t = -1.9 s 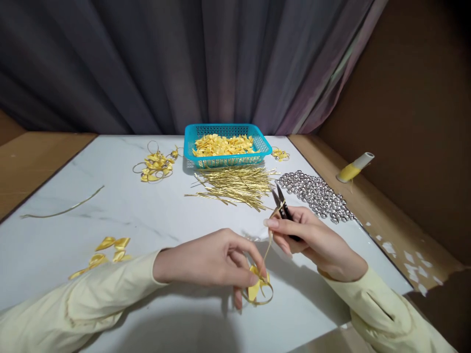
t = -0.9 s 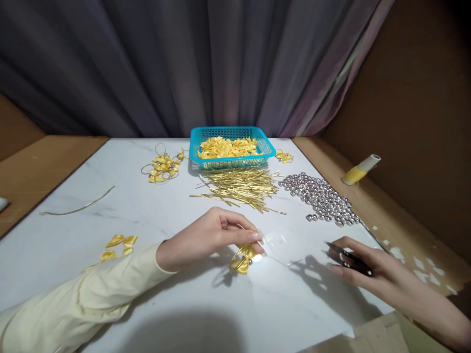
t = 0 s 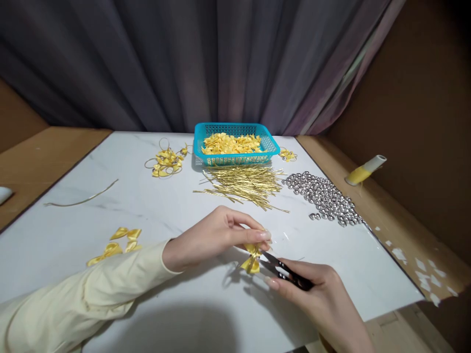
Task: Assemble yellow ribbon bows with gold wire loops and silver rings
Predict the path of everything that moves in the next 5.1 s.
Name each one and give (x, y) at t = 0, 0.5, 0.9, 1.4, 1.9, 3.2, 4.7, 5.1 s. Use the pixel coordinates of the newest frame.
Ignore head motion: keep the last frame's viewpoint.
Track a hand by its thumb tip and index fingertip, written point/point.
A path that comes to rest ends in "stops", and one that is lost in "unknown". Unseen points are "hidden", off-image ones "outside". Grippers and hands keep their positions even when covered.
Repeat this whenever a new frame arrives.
yellow ribbon bow with gold loop and silver bell: (252, 259) (255, 263) (256, 265) (257, 266) (256, 266) (258, 234) (257, 259) (254, 263)
black thread snips: (286, 273) (285, 272) (282, 270) (282, 269) (282, 269) (301, 236) (297, 235) (297, 235)
left hand: (271, 238)/(273, 244) (274, 240)/(275, 247) (272, 242)/(275, 248) (273, 243)/(275, 251) (273, 242)/(276, 251) (258, 213)/(262, 220) (262, 248)/(262, 252) (260, 252)/(259, 262)
right hand: (267, 281)/(263, 272) (264, 283)/(261, 268) (260, 280)/(258, 274) (262, 275)/(256, 270) (265, 271)/(258, 273) (306, 240)/(304, 238) (275, 263)/(261, 257) (273, 263)/(259, 265)

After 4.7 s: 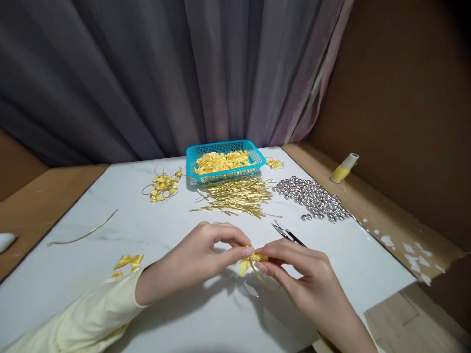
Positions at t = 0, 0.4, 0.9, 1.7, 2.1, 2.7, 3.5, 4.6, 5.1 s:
yellow ribbon bow with gold loop and silver bell: (252, 262) (250, 266) (250, 262) (253, 252) (251, 246) (256, 253) (259, 253) (254, 237) (261, 267)
left hand: (254, 251)/(256, 256) (252, 255)/(255, 265) (249, 245)/(255, 259) (256, 251)/(259, 252) (256, 250)/(256, 250) (256, 263)/(256, 258) (252, 250)/(260, 256) (246, 223)/(261, 247) (247, 236)/(250, 275)
right hand: (267, 263)/(254, 259) (266, 264)/(254, 267) (267, 266)/(260, 260) (263, 250)/(265, 242) (273, 237)/(267, 231) (268, 251)/(269, 236) (277, 248)/(268, 240) (262, 236)/(256, 222) (272, 291)/(264, 265)

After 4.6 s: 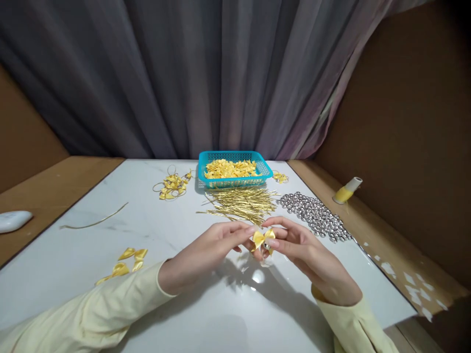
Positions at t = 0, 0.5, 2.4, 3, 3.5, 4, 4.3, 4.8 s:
yellow ribbon bow with gold loop and silver bell: (263, 241) (268, 269) hidden hidden hidden hidden hidden hidden
thin pale thread: hidden hidden (239, 265) (239, 265) (239, 265) (239, 265) (239, 265) (237, 255)
left hand: (258, 227)/(269, 251) (259, 239)/(258, 276) (222, 306)/(205, 314) (222, 306)/(206, 314) (223, 291)/(220, 293) (224, 293)/(239, 280) (224, 290)/(240, 276) (224, 284)/(241, 269)
right hand: (271, 241)/(265, 228) (277, 295)/(270, 269) unknown

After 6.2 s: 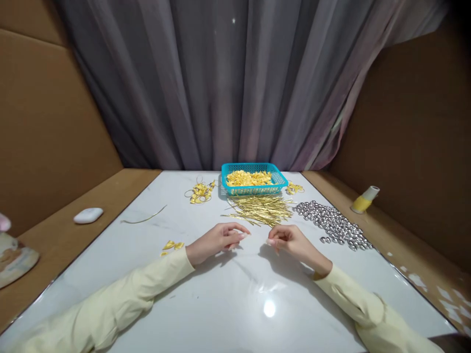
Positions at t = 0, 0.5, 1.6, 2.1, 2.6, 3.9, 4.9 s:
thin pale thread: (258, 240) (249, 250) (274, 224) (262, 232) (260, 228) (265, 215) (261, 219)
left hand: (247, 235)/(250, 236) (229, 241)/(229, 247) (275, 218)/(274, 230) (278, 228)/(273, 239) (274, 217)/(274, 225) (272, 211)/(274, 220) (272, 213)/(271, 220)
right hand: (267, 240)/(272, 244) (270, 240)/(273, 248) (278, 224)/(276, 225) (278, 227)/(275, 233) (283, 219)/(276, 226) (278, 207)/(278, 216) (271, 205)/(274, 219)

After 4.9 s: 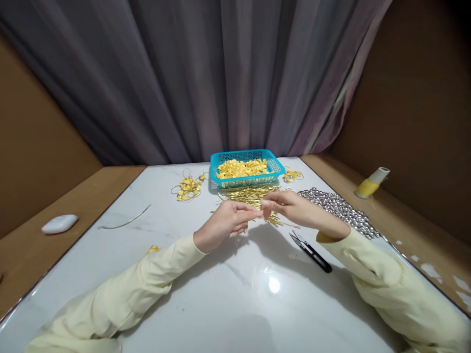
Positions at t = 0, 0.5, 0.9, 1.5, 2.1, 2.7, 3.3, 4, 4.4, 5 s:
thin pale thread: (248, 224) (249, 223) (250, 224) (253, 224) (243, 238) (253, 220) (241, 240) (261, 243) (261, 242) (263, 240)
left hand: (262, 213)/(262, 221) (261, 210)/(263, 221) (263, 214)/(262, 230) (262, 215)/(261, 229) (265, 226)/(259, 238) (260, 209)/(254, 222) (263, 223)/(258, 242) (266, 242)/(268, 250) (267, 239)/(269, 246) (268, 238)/(269, 247)
right hand: (261, 203)/(266, 218) (277, 217)/(276, 225) (259, 222)/(258, 221) (274, 219)/(280, 229) (275, 225)/(279, 234) (265, 221)/(274, 231) (274, 221)/(277, 228) (270, 243)/(268, 252) (270, 243)/(274, 251) (270, 244)/(275, 249)

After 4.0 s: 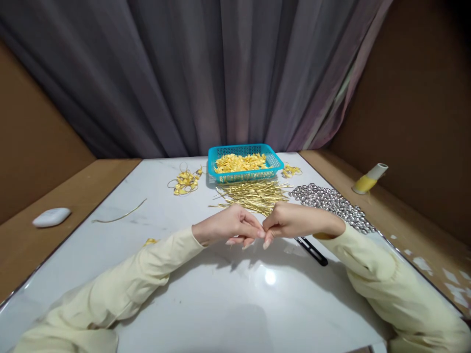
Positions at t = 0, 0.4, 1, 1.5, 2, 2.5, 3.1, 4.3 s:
thin pale thread: (258, 238) (258, 237) (260, 235) (261, 236) (262, 222) (266, 225) stops
left hand: (264, 237)/(265, 245) (264, 234)/(266, 241) (265, 233)/(266, 242) (266, 235)/(267, 245) (265, 220)/(269, 226) (270, 222)/(270, 230) (267, 223)/(268, 229) (266, 223)/(265, 230)
right hand: (267, 238)/(265, 247) (267, 238)/(271, 246) (267, 239)/(272, 244) (267, 241)/(272, 247) (278, 213)/(275, 214) (270, 223)/(275, 224) (268, 228)/(265, 233) (270, 228)/(273, 237)

